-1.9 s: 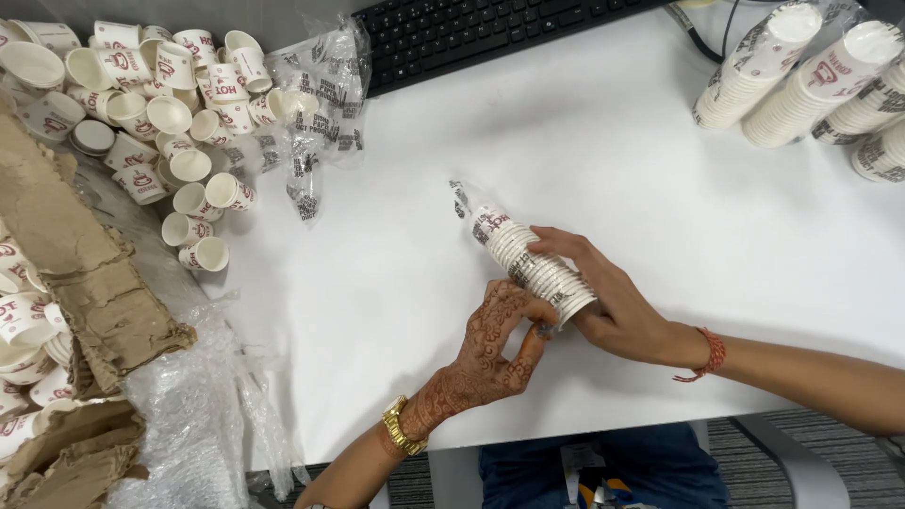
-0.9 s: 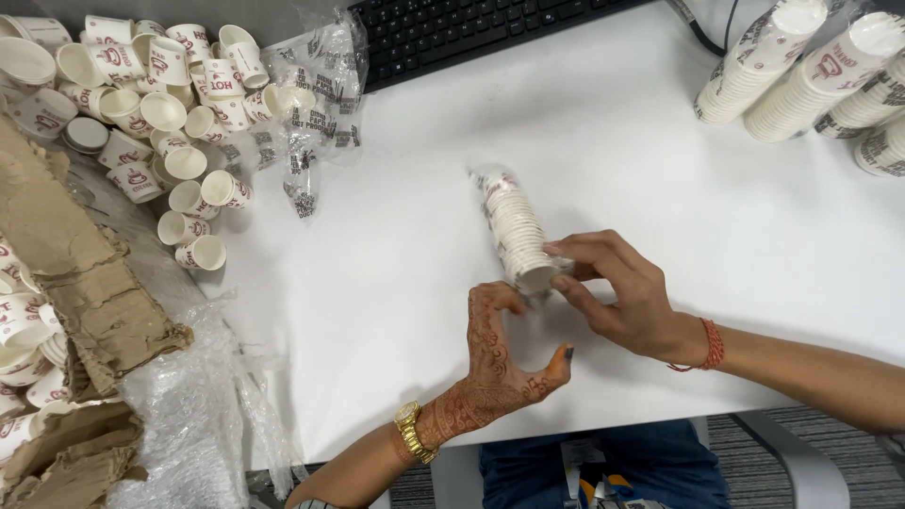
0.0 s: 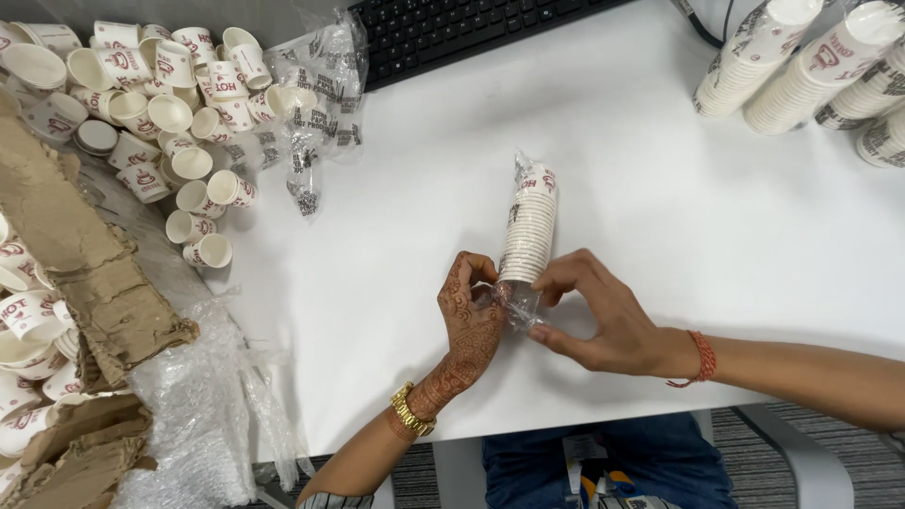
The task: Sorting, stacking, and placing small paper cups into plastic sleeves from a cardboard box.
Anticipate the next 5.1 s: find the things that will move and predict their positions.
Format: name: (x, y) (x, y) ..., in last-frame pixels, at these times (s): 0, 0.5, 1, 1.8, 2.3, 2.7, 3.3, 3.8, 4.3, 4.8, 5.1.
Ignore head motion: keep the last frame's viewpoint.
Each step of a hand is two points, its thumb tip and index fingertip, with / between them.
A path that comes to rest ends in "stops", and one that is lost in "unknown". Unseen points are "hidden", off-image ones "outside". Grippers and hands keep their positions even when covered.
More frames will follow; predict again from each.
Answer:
sleeved stack of paper cups: (529, 230) (521, 220) (501, 243) (550, 256) (537, 256) (536, 259) (532, 265) (552, 299) (583, 208) (692, 7) (690, 17)
left hand: (514, 281)/(498, 275) (536, 311)/(542, 276) (539, 300)/(528, 262) (556, 330)/(567, 308) (541, 317)/(543, 312) (553, 336)/(558, 319) (551, 316)/(504, 251) (559, 324)/(532, 259) (565, 318)/(530, 252) (564, 320)/(537, 254) (564, 319)/(540, 255)
right hand: (535, 332)/(534, 295) (561, 265)/(560, 206) (563, 289)/(537, 252) (552, 314)/(550, 241) (582, 324)/(537, 242) (568, 325)/(539, 260) (571, 343)/(569, 286) (553, 316)/(554, 251) (568, 249)/(611, 151) (684, 10)/outside outside

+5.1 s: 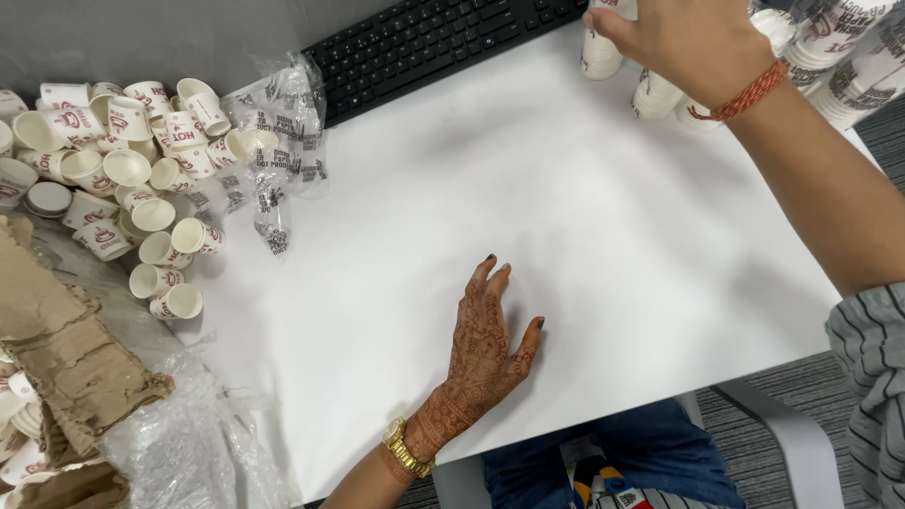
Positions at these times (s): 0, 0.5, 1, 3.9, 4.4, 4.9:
sleeved stack of paper cups: (656, 93) (677, 64) (656, 52) (641, 47) stops
white paper cup with red print: (195, 236) (195, 236) (195, 236) (195, 236) (195, 236) (175, 232)
left hand: (538, 325)/(506, 267) (535, 323)/(507, 266) (537, 323)/(510, 267) (534, 317)/(514, 265) (510, 305)/(483, 256) (234, 236)/(182, 222)
right hand: (591, 25)/(643, 3) (658, 69)/(699, 6) (647, 51)/(684, 29) unknown

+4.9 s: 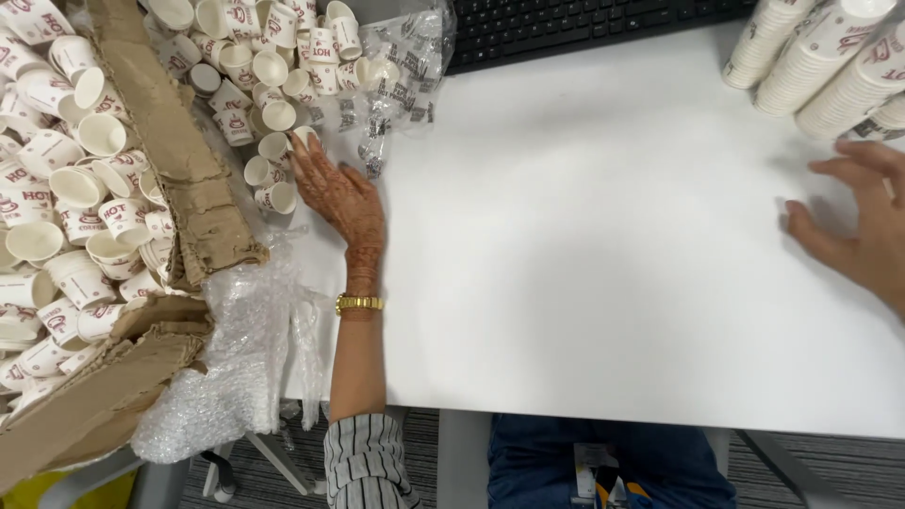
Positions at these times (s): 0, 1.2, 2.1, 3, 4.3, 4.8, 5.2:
white paper cup with red print: (304, 141) (650, 259) (622, 281) (608, 277) (603, 279) stops
white paper cup with red print: hidden (566, 231) (617, 279) (608, 273) (605, 277) stops
crumpled clear plastic sleeves: (400, 71) (400, 71) (400, 71) (400, 71) outside outside outside
left hand: (350, 159)/(312, 134) (555, 221)/(560, 224) (631, 295)/(618, 243) (480, 157)/(450, 118) outside (438, 3)/outside outside
right hand: (798, 206)/(828, 174) (633, 290)/(652, 249) (622, 306)/(620, 218) (612, 309)/(604, 256) (611, 306)/(597, 259) stops

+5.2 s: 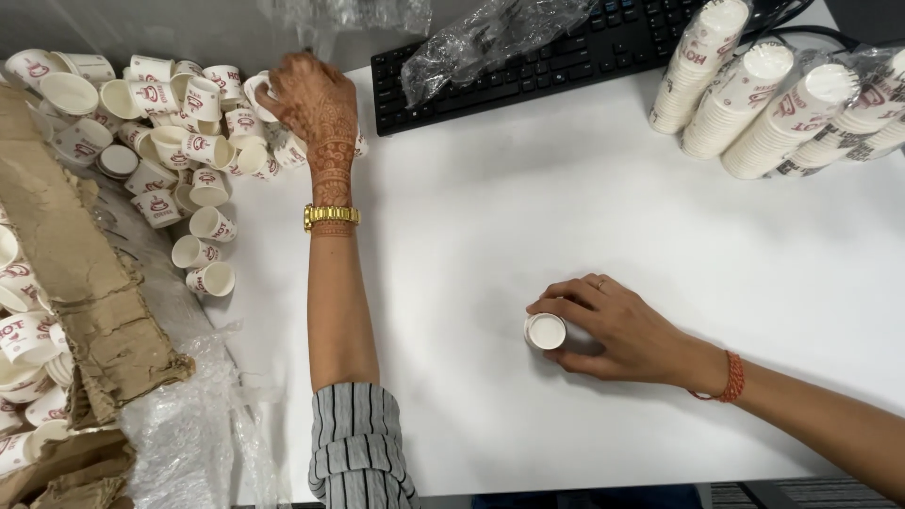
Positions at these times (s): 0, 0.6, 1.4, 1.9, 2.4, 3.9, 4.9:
crumpled clear plastic sleeves: (460, 40) (461, 70) (446, 91) stops
white paper cup with red print: hidden hidden hidden hidden hidden (377, 250) (494, 302)
left hand: (330, 70)/(321, 69) (496, 68)/(500, 25) (189, 134)/(118, 127) (164, 115)/(110, 142) (168, 120)/(111, 129) (384, 241)/(356, 225) (498, 319)/(502, 298)
right hand: (559, 361)/(535, 317) (562, 367)/(541, 320) (552, 381)/(532, 307) (552, 381)/(531, 315) (550, 379)/(530, 316) (546, 364)/(533, 318) (554, 366)/(541, 319)

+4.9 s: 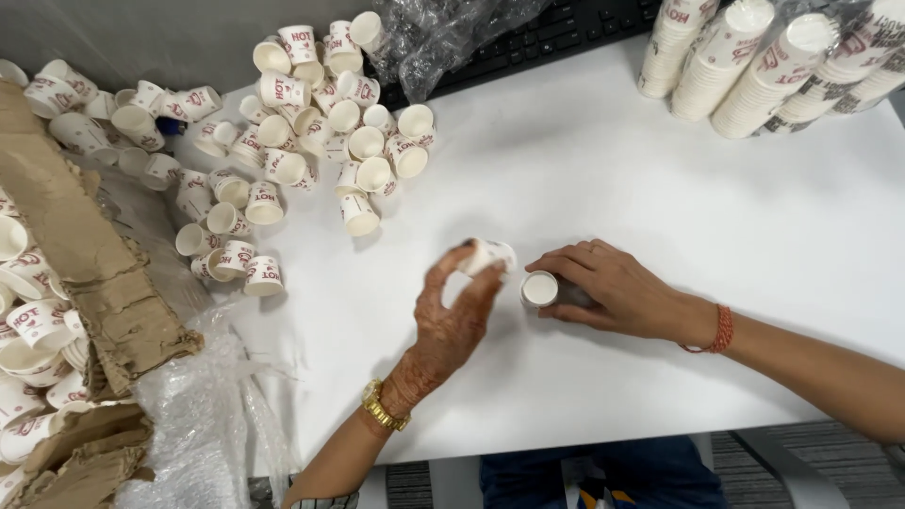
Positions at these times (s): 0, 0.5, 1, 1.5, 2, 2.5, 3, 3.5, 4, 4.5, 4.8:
white paper cup with red print: (488, 259) (531, 292) (538, 291) hidden hidden hidden hidden hidden hidden hidden hidden
white paper cup with red print: (359, 215) (359, 215) (360, 207) (523, 286) (533, 297) (533, 294) (533, 296) (533, 296) hidden hidden hidden
white paper cup with red print: (353, 177) (353, 177) (353, 177) (353, 177) (353, 177) (360, 203) (459, 226) (436, 241) (487, 301) (504, 309) (518, 312)
white paper cup with red print: (375, 175) (375, 175) (375, 175) (375, 175) (375, 175) (391, 208) (526, 191) (509, 170) (505, 175) (504, 179) (536, 204)
left hand: (493, 276)/(495, 253) (534, 317)/(546, 287) (385, 230)/(356, 200) (533, 308)/(519, 274) (481, 263)/(455, 226) (413, 225)/(380, 198) (477, 249)/(477, 222) (471, 250)/(446, 243) (546, 317)/(527, 295) (542, 310)/(558, 293) (556, 329)/(558, 289)
right hand: (550, 319)/(536, 274) (556, 327)/(533, 268) (554, 325)/(535, 273) (548, 324)/(535, 275) (545, 337)/(530, 271) (545, 333)/(529, 277) (555, 319)/(549, 234) (513, 200)/(507, 154) (502, 193)/(494, 162) (499, 201)/(502, 168) (535, 216)/(547, 193)

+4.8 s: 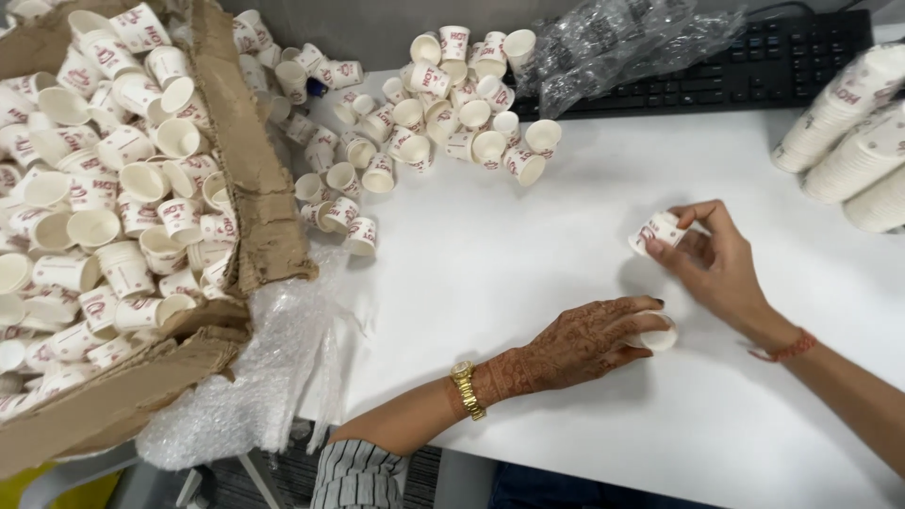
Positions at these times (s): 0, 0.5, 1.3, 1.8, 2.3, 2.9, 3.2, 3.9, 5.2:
white paper cup with red print: (658, 235) (647, 319) (628, 308) (633, 280) hidden hidden hidden hidden hidden
white paper cup with red print: (523, 165) (523, 165) (535, 145) (605, 222) (635, 274) (637, 283) stops
white paper cup with red print: (542, 139) (542, 139) (542, 139) (542, 139) (542, 139) (543, 136) (549, 151) (548, 156) (714, 245)
white paper cup with red print: hidden (506, 137) (506, 137) (506, 137) (506, 137) (505, 132) (487, 144) (497, 161) (513, 165)
white paper cup with red print: hidden (525, 115) (525, 115) (525, 115) (525, 115) (529, 116) (539, 129) (539, 139) (544, 151)
left hand: (646, 363)/(664, 324) (646, 379)/(636, 266) (565, 181)/(568, 152) (612, 245)/(620, 204) (626, 311)/(632, 260) (551, 156)/(542, 138) (557, 171)/(553, 155) (552, 177)/(550, 156) (636, 228)/(641, 195)
right hand: (654, 246)/(671, 227) (640, 349)/(663, 322) (625, 339)/(628, 305) (636, 315)/(633, 272) (636, 324)/(658, 250) (630, 331)/(646, 261) (630, 328)/(646, 261) (632, 330)/(647, 261) (702, 306)/(724, 259)

